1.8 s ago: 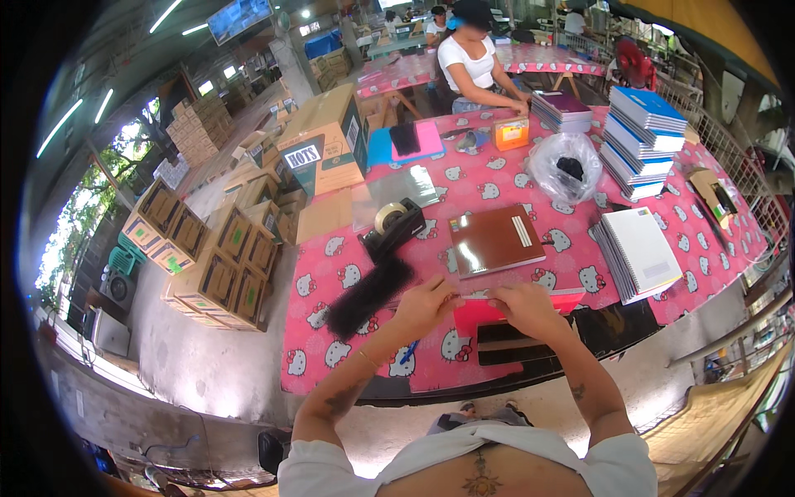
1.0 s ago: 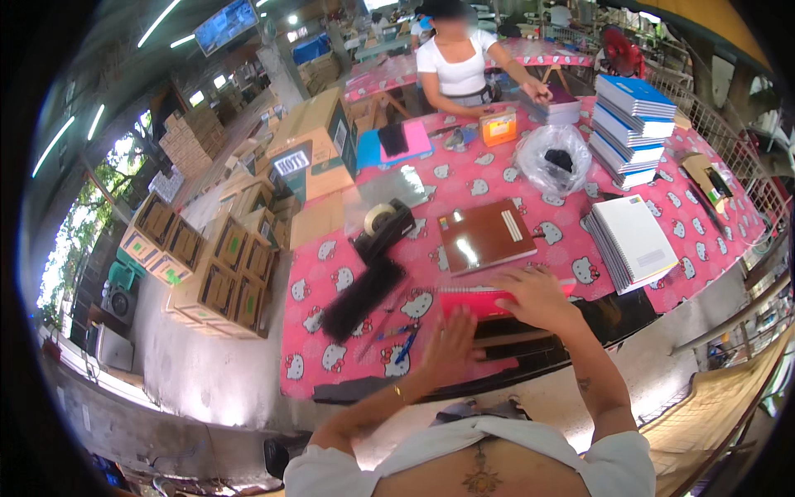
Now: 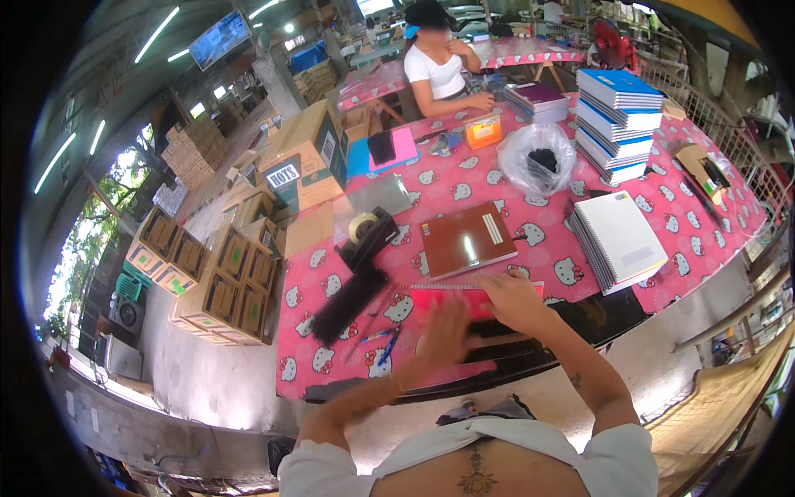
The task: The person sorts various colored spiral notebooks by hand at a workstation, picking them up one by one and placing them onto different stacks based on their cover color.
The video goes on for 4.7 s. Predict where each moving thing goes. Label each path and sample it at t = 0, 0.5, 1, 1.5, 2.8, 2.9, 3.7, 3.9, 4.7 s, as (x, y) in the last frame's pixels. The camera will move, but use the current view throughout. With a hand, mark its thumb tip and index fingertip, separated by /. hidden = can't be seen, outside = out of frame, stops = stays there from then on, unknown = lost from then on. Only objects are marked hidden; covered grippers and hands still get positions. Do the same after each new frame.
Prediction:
pink spiral notebook: (477, 302) (471, 302) (477, 302) (471, 302) (508, 306) (512, 309) (506, 306) (590, 236) (613, 245)
blue-handled pliers: (386, 342) (386, 342) (386, 342) (386, 342) (398, 338) (410, 337) (405, 325) (399, 335) (404, 342)
left hand: (476, 341)/(460, 302) (490, 326)/(472, 292) (494, 322)/(478, 282) (512, 309)/(503, 268) (392, 329)/(402, 328) (397, 328)/(409, 328) (411, 330)/(414, 317) (406, 340)/(404, 326) (464, 259)/(464, 243)
right hand: (487, 308)/(479, 279) (507, 309)/(502, 294) (507, 305)/(501, 293) (508, 306)/(502, 290) (452, 299)/(449, 280) (454, 297)/(453, 280) (515, 300)/(521, 284) (625, 217)/(632, 207) (639, 227)/(647, 218)

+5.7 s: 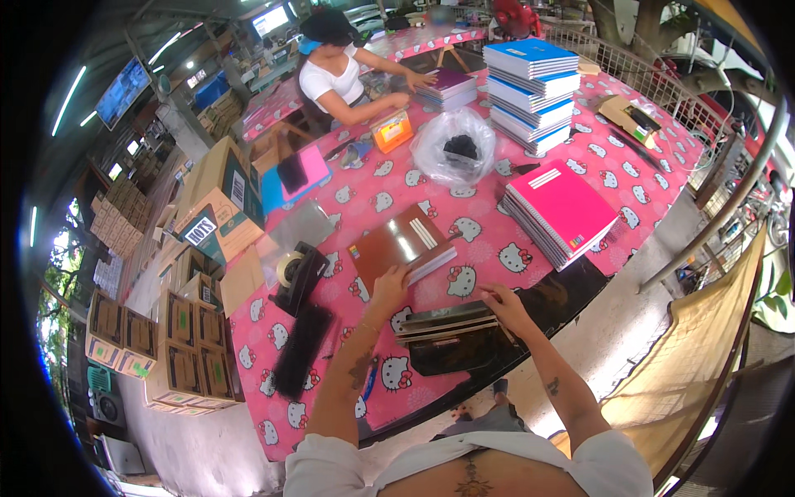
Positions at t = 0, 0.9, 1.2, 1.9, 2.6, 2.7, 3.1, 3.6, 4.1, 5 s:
brown spiral notebook: (400, 250) (398, 246) (415, 247) (470, 305) (441, 322) (433, 331) (443, 317) (443, 319) (443, 318) (452, 311)
black spiral binding coil: (325, 374) (325, 374) (325, 374) (325, 374) (325, 374) (334, 336) (351, 345) (349, 342) (348, 339) (356, 327)
left hand: (410, 276)/(409, 268) (407, 269)/(405, 264) (395, 232)/(400, 222) (465, 308)/(469, 295) (338, 335)/(332, 327) (345, 334)/(339, 325) (366, 344)/(363, 335) (366, 339)/(362, 332) (366, 334)/(362, 320) (411, 337)/(387, 307)
right hand: (482, 295)/(480, 284) (445, 249)/(443, 237) (461, 241)/(462, 214) (500, 317)/(499, 299) (473, 328)/(493, 289) (452, 344)/(469, 307) (385, 329)/(381, 319) (383, 327)/(382, 320) (384, 329)/(381, 323) (410, 317)/(402, 309)

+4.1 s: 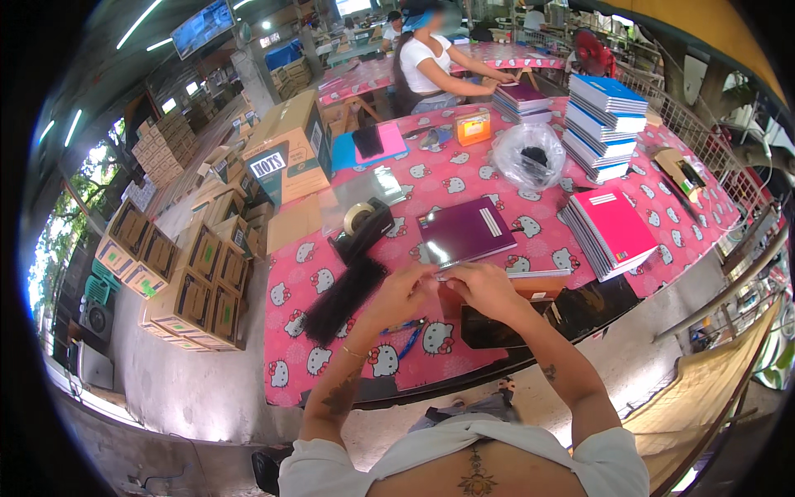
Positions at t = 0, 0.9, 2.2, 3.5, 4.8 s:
black spiral binding coil: (420, 281) (428, 273) (431, 274) (454, 285) (490, 270)
left hand: (431, 285)/(432, 270) (471, 298)/(457, 265) (476, 305)/(459, 267) (506, 296)/(492, 278) (534, 300)/(529, 261)
right hand: (452, 283)/(449, 277) (476, 279)/(470, 270) (497, 280)/(490, 266) (537, 293)/(530, 276) (530, 296)/(524, 284)

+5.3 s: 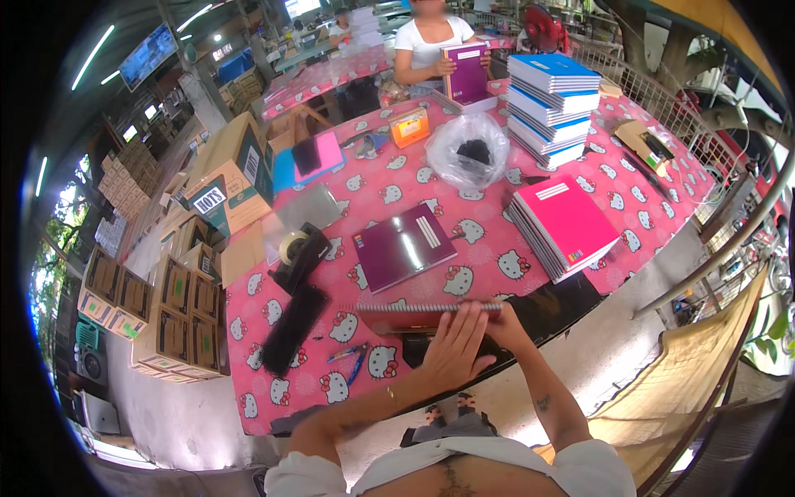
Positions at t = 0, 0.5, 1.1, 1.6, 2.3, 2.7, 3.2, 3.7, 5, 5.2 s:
brown spiral notebook: (429, 319) (453, 333) (432, 333) (435, 335) (571, 180) (581, 142) (566, 219) stops
purple spiral notebook: (404, 247) (404, 247) (404, 247) (404, 247) (404, 247) (404, 247) (404, 247) (401, 243) (415, 223) (427, 268)
blue-handled pliers: (353, 360) (360, 357) (379, 345) (374, 331) (353, 352) stops
black spiral binding coil: (420, 307) (453, 316) (432, 314) (436, 317) (567, 163) (535, 120) (533, 235) stops
left hand: (490, 353)/(478, 310) (359, 364)/(350, 346) (360, 331)/(380, 332) (362, 318)/(377, 318) (386, 266)/(373, 237) (555, 165)/(538, 136) (553, 249)/(536, 228) (409, 275)/(408, 265) (404, 228)/(407, 217) (427, 245)/(436, 228)
right hand: (472, 325)/(470, 306) (422, 367)/(421, 349) (389, 301)/(396, 294) (391, 306)/(394, 297) (593, 175)/(596, 161) (605, 169)/(619, 155) (587, 224)/(591, 207) (481, 259)/(478, 242) (450, 234)/(455, 218) (475, 290)/(473, 275)

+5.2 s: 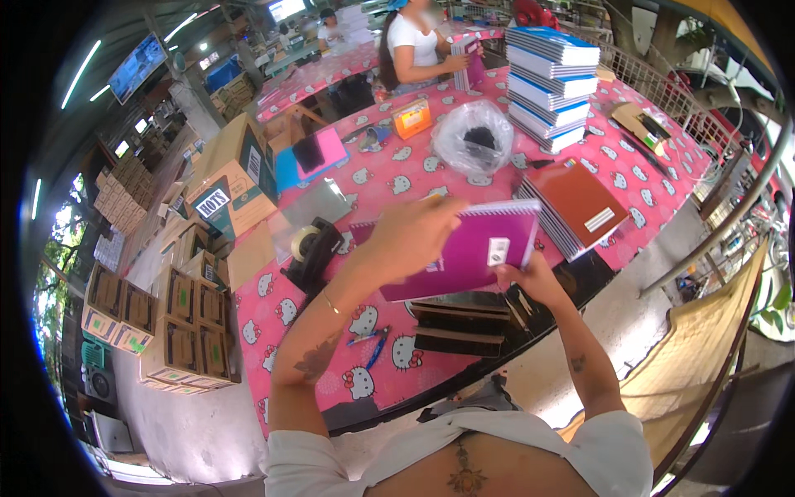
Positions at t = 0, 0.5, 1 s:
purple spiral notebook: (453, 251) (494, 288) (492, 291)
left hand: (456, 226)/(463, 208) (498, 283)/(511, 269) (494, 287)/(502, 276)
right hand: (498, 271)/(494, 257) (519, 306)/(518, 295) (516, 308)/(517, 298)

